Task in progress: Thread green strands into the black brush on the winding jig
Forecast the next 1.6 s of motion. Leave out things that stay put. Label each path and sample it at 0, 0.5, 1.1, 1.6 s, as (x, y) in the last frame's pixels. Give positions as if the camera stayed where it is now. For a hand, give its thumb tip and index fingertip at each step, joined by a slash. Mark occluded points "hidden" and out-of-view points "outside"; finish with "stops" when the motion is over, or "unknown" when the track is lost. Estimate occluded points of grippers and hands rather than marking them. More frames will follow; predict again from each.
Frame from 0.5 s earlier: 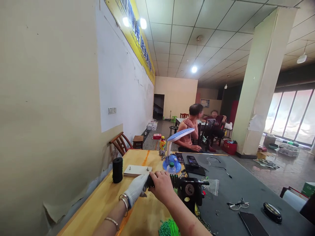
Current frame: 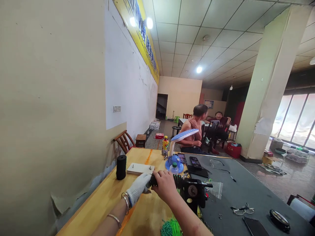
left hand: (151, 194)/(154, 181) (144, 179)/(143, 190) (146, 188)/(146, 190) (156, 176)/(154, 179)
right hand: (152, 187)/(153, 172) (152, 187)/(153, 172) (152, 187)/(153, 172) (180, 188)/(175, 172)

